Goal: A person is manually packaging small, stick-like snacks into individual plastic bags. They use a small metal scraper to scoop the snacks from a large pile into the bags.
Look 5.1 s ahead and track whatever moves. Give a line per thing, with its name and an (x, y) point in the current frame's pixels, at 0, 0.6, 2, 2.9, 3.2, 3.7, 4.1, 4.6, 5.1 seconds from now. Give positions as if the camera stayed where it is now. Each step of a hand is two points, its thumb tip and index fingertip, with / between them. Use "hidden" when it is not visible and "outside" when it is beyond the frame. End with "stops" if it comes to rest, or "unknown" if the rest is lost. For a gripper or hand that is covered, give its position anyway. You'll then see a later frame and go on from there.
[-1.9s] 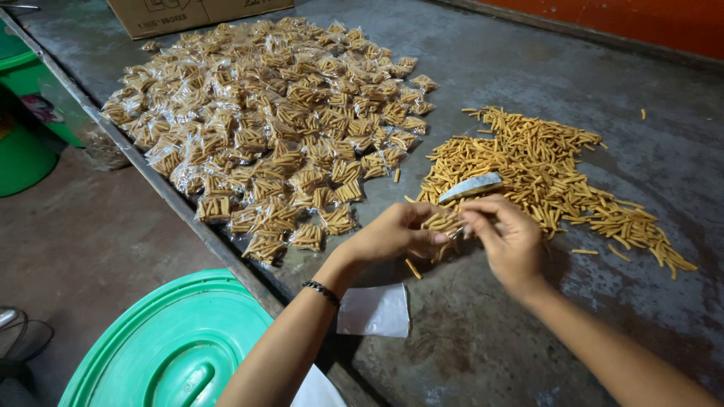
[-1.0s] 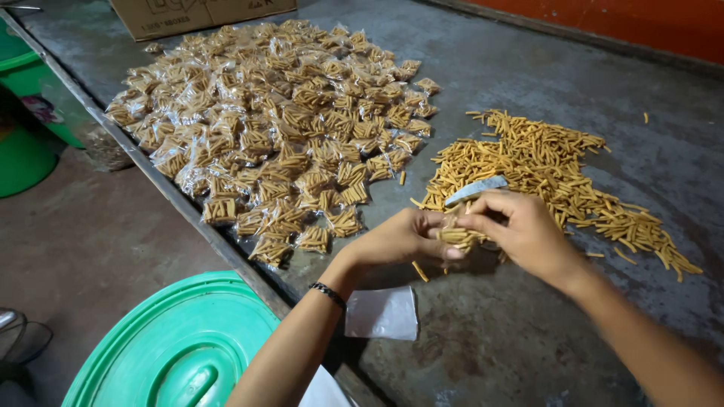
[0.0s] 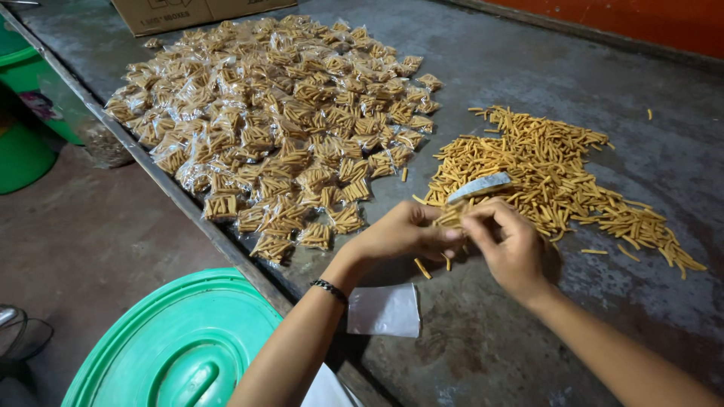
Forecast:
small metal scraper: (480, 187) (480, 187) (480, 187) (480, 187) (480, 187) (477, 186) (471, 181) (451, 212) (411, 277)
small clear snack bag: (454, 223) (456, 225) (466, 197) (414, 167) (284, 133) hidden hidden hidden hidden
small clear snack bag: hidden hidden hidden hidden hidden hidden (380, 302) (394, 177) (390, 165)
left hand: (462, 238)/(463, 236) (458, 242)/(461, 235) (460, 218)/(454, 212) (401, 163)/(418, 168) (298, 131)/(289, 134) (367, 246)/(364, 244) (381, 279)/(374, 276) (401, 172)/(396, 163) (377, 166)/(384, 168)
right hand: (461, 220)/(463, 218) (483, 210)/(465, 208) (471, 214)/(481, 221) (479, 207)/(475, 210) (463, 212)/(464, 212) (508, 209)/(496, 178) (490, 195)/(492, 181) (460, 230)/(474, 236) (430, 283)/(429, 283)

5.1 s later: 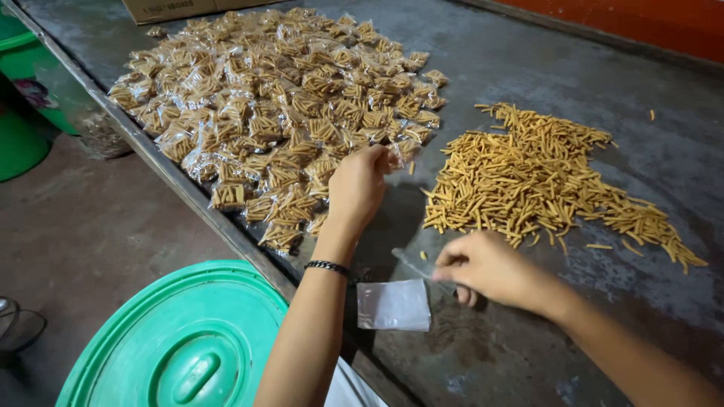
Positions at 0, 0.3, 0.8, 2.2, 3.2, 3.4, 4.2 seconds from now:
small metal scraper: (421, 268) (422, 255) (456, 201) (471, 187) (468, 190) (472, 193) (476, 186)
small clear snack bag: (398, 158) (397, 162) (415, 183) (435, 193) (434, 206) (428, 226) (438, 223)
left hand: (385, 159)/(392, 161) (386, 164)/(399, 165) (411, 180)/(415, 182) (430, 186)/(430, 191) (435, 199)/(430, 206) (441, 210)/(434, 215) (448, 233)/(449, 222)
right hand: (437, 276)/(436, 276) (445, 264)/(440, 264) (473, 213)/(472, 208) (497, 187)/(496, 184) (480, 196)/(479, 194) (464, 207)/(461, 205) (501, 191)/(491, 193)

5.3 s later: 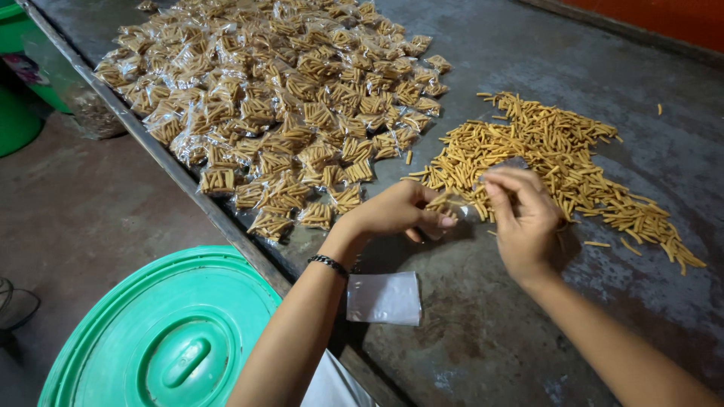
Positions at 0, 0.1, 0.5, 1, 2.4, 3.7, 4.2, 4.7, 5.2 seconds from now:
small clear snack bag: (445, 211) (443, 211) (443, 226) (447, 225) (460, 213) (472, 180) (470, 194) (356, 121) (231, 129)
left hand: (454, 227)/(450, 226) (452, 231)/(448, 228) (453, 239)/(454, 231) (457, 239)/(459, 229) (470, 236)/(477, 217) (471, 183)/(455, 178) (459, 195)/(486, 177) (369, 114)/(370, 114) (260, 123)/(235, 130)
right hand: (490, 182)/(485, 175) (490, 180)/(483, 174) (450, 210)/(448, 200) (493, 188)/(483, 185) (473, 191)/(471, 202) (477, 192)/(486, 198) (497, 186)/(500, 206) (463, 199)/(458, 215) (460, 204)/(454, 216)

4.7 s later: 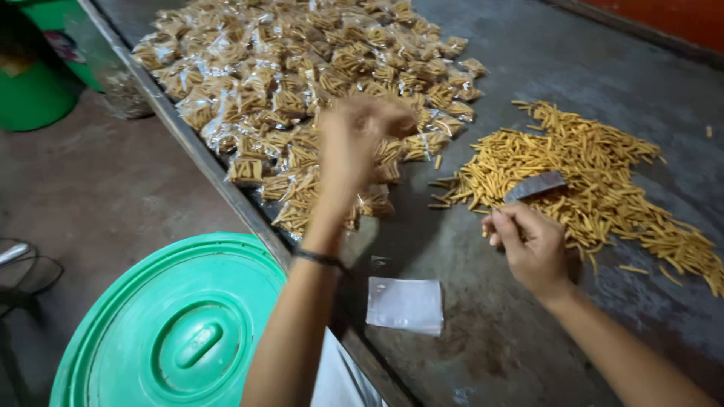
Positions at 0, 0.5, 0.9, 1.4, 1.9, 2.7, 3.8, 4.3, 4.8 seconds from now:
small metal scraper: (535, 187) (535, 187) (532, 185) (520, 191) (508, 196) (520, 198) (523, 199) (544, 182) (554, 187)
small clear snack bag: (390, 119) (259, 117) hidden hidden hidden hidden hidden hidden hidden
small clear snack bag: hidden hidden (399, 301) (425, 224) (454, 206) (472, 216) (481, 228) (490, 226) (488, 227)
left hand: (405, 112)/(405, 113) (289, 113)/(263, 118) (412, 301)/(404, 276) (431, 216)/(433, 220) (462, 193)/(454, 198) (482, 206)/(477, 203) (484, 208)/(486, 216) (501, 237)/(501, 230) (492, 249)/(491, 235)
right hand: (494, 208)/(486, 224) (490, 213)/(482, 224) (537, 208)/(524, 175) (545, 258)/(531, 251) (529, 206)/(530, 202) (519, 209)/(514, 208) (518, 206)/(517, 204) (567, 189)/(558, 194) (519, 204)/(511, 199)

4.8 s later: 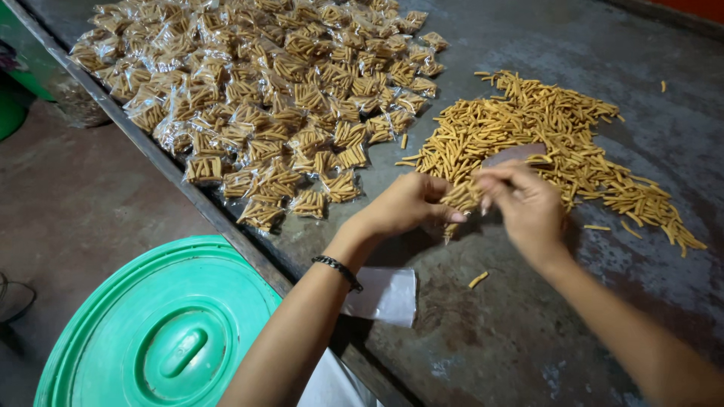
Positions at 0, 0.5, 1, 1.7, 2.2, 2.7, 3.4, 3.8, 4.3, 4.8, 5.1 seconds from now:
small clear snack bag: (459, 203) (461, 202) (461, 192) (447, 178) (452, 195) (447, 193) (449, 195) (453, 197) (452, 195) stops
left hand: (464, 224)/(463, 210) (461, 217)/(467, 180) (460, 211)/(466, 174) (451, 194)/(456, 176) (455, 212)/(462, 178) (452, 210)/(460, 175) (449, 206)/(457, 178) (453, 209)/(463, 178) (454, 203)/(465, 173) (452, 204)/(460, 175) (451, 203)/(458, 172)
right hand: (484, 176)/(476, 173) (483, 178)/(477, 171) (482, 174)/(477, 167) (500, 170)/(490, 162) (460, 200)/(460, 178) (465, 196)/(462, 180) (467, 189)/(469, 180) (465, 192)/(465, 180) (458, 201)/(459, 180) (470, 191)/(464, 179) (454, 204)/(456, 196)

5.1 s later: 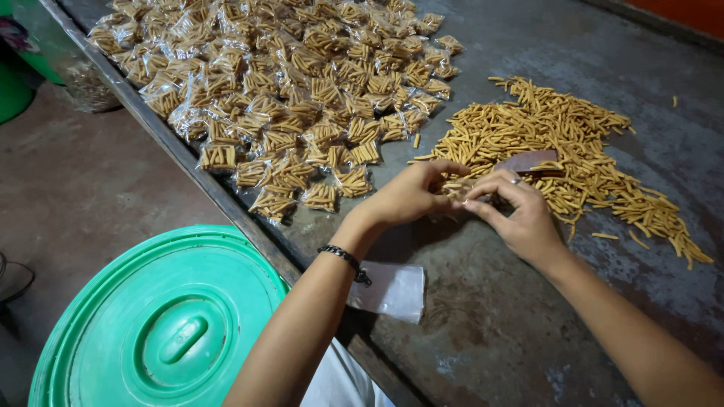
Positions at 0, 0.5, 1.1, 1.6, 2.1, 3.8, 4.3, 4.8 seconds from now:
small metal scraper: (527, 162) (527, 162) (527, 162) (527, 162) (527, 162) (527, 162) (505, 162) (493, 179)
small clear snack bag: (458, 193) (464, 191) (468, 193) (467, 192) (479, 164) hidden hidden hidden
left hand: (461, 204)/(470, 173) (460, 210)/(473, 175) (474, 213)/(476, 193) (486, 212)/(489, 203) (473, 183)/(470, 176) (241, 318)/(237, 340) unknown
right hand: (465, 205)/(467, 197) (480, 191)/(481, 194) (482, 189)/(483, 189) (478, 190)/(480, 191) (488, 177)/(501, 182) (479, 186)/(487, 201) (527, 181)/(521, 154) (512, 197)/(511, 199)

